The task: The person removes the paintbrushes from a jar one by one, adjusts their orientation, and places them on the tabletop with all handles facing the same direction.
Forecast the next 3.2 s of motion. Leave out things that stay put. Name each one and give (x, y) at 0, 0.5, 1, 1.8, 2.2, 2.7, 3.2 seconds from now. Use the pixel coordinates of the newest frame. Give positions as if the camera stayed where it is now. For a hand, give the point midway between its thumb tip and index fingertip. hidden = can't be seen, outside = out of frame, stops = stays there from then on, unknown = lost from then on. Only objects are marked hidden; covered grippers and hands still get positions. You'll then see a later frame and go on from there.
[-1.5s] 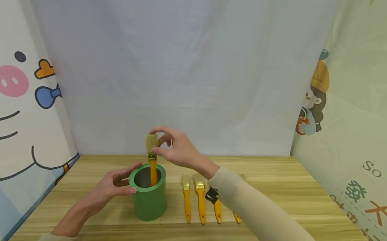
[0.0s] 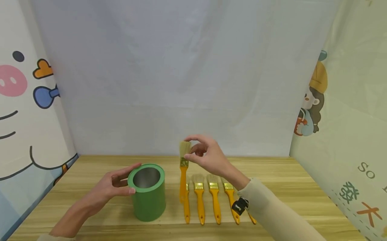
yellow-handled paintbrush: (184, 171) (200, 183) (213, 188) (245, 194) (258, 196) (259, 198) hidden
right hand: (183, 147) (197, 158) (209, 163) (238, 167) (249, 170) (248, 174) unknown

